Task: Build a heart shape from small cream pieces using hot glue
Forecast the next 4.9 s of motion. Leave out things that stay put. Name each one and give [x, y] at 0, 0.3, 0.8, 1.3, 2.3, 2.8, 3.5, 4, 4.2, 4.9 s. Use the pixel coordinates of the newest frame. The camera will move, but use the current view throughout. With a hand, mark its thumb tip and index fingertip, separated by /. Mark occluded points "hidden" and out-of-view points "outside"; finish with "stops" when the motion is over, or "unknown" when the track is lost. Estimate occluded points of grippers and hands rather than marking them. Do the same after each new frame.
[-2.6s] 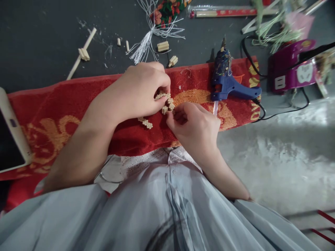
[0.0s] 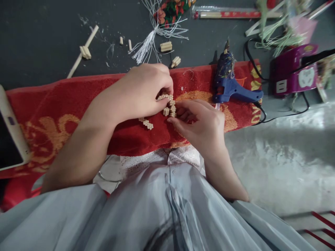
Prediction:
heart-shaped chain of cream pieces: [161, 98] [162, 98] [161, 98] [161, 98] [154, 105] [154, 105] [154, 105] [154, 105] [154, 105] [160, 96]
small cream stick bundle: [166, 112] [166, 112] [166, 112] [166, 112] [166, 112] [166, 111] [181, 146] [197, 99] [190, 65] [210, 28]
right hand: [170, 118]/[172, 108] [175, 112]/[173, 106] [176, 103]/[174, 107] [174, 103]/[173, 105] [205, 108]/[201, 111] [211, 113]/[205, 117] [183, 148]/[175, 141] [200, 103]/[194, 106] [200, 69]/[194, 64] [183, 92]/[172, 98]

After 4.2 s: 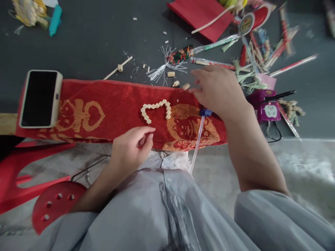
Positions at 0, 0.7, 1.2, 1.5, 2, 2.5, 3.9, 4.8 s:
heart-shaped chain of cream pieces: [155, 106] [162, 103] [160, 104] [159, 103] [159, 103] [155, 106] stops
small cream stick bundle: [186, 86] [198, 70] stops
left hand: [149, 135]/[154, 131] [162, 105]/[164, 103] [161, 104]/[164, 102] [160, 104]/[163, 102] [161, 103]/[164, 99] [153, 97]/[157, 95] [152, 99]/[156, 101] [194, 84]/[188, 87]
right hand: [192, 90]/[188, 86] [179, 102]/[171, 106] [177, 101]/[171, 106] [195, 77]/[191, 80] [193, 92]/[184, 93] [195, 84]/[190, 91] [226, 53]/[213, 62] [184, 103]/[181, 98]

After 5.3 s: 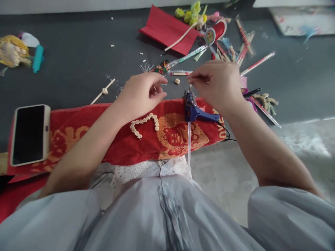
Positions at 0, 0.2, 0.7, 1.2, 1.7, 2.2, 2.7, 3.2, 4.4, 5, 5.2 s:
heart-shaped chain of cream pieces: [144, 121] [144, 121] [144, 121] [144, 121] [144, 121] [144, 121] [144, 121] [144, 121] [139, 109] [136, 108] [136, 107]
left hand: [162, 95]/[167, 84] [148, 97]/[154, 93] [129, 105]/[137, 107] [118, 111]/[126, 111] [121, 116]/[128, 114] [119, 127]/[125, 118] [129, 126]/[133, 120] [140, 143]/[136, 114] [134, 125]/[133, 102] [132, 123]/[130, 100] [130, 125]/[128, 100]
right hand: [191, 80]/[183, 85] [179, 101]/[175, 101] [181, 94]/[178, 97] [183, 4]/[180, 10] [168, 70]/[165, 68] [169, 70]/[167, 67] [162, 111]/[153, 112] [160, 137]/[150, 113] [152, 120]/[147, 105] [150, 121]/[146, 103] [155, 121]/[152, 105]

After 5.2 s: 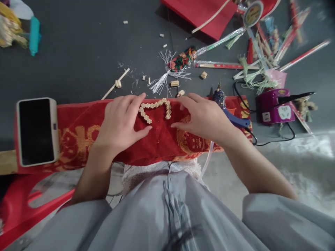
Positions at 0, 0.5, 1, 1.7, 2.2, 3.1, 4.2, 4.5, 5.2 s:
left hand: [147, 125]/[147, 97] [167, 120]/[167, 116] [166, 123]/[170, 115] [165, 122]/[168, 118] [163, 122]/[165, 120] [167, 121]/[169, 121] [166, 118]/[167, 121] stops
right hand: [175, 122]/[173, 103] [194, 117]/[192, 119] [180, 118]/[175, 116] [180, 116]/[170, 101] [171, 103]/[168, 106] [169, 108]/[169, 107] [170, 111]/[170, 107] stops

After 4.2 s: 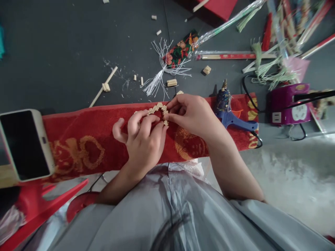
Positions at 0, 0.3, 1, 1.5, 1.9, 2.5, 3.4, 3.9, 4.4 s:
left hand: [162, 126]/[164, 129] [162, 126]/[164, 129] [163, 127]/[164, 130] [163, 126]/[165, 130] [154, 136]/[155, 135] [143, 136]/[134, 113] [143, 132]/[137, 109] [144, 128]/[141, 104] [144, 129]/[140, 105]
right hand: [167, 116]/[167, 113] [166, 117]/[167, 112] [166, 117]/[167, 113] [167, 118]/[167, 113] [164, 117]/[167, 114] [170, 131]/[162, 106] [168, 127]/[159, 106] [168, 127]/[162, 103] [169, 127]/[163, 103]

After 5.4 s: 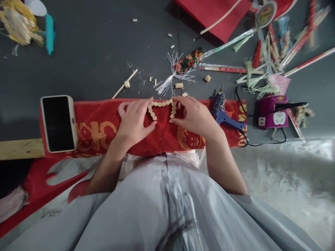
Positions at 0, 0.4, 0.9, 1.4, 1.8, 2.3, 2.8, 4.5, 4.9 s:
heart-shaped chain of cream pieces: [162, 105] [162, 104] [162, 104] [169, 102] [172, 104] [162, 104] stops
small cream stick bundle: [207, 78] [207, 78] [207, 78] [204, 80] [201, 81] [187, 103] [174, 112] [102, 92] [138, 115]
left hand: [153, 121]/[153, 100] [154, 121]/[153, 100] [157, 120]/[158, 102] [164, 123]/[168, 106] [168, 113]/[174, 106] [182, 110]/[185, 101] [171, 116]/[173, 112] [104, 89]/[108, 93] [137, 110]/[137, 111]
right hand: [172, 121]/[171, 100] [183, 118]/[179, 102] [205, 97]/[207, 83] [208, 79]/[206, 76] [201, 88]/[200, 84] [188, 106]/[184, 104] [192, 110]/[185, 112] [213, 66]/[217, 77] [188, 94]/[184, 88]

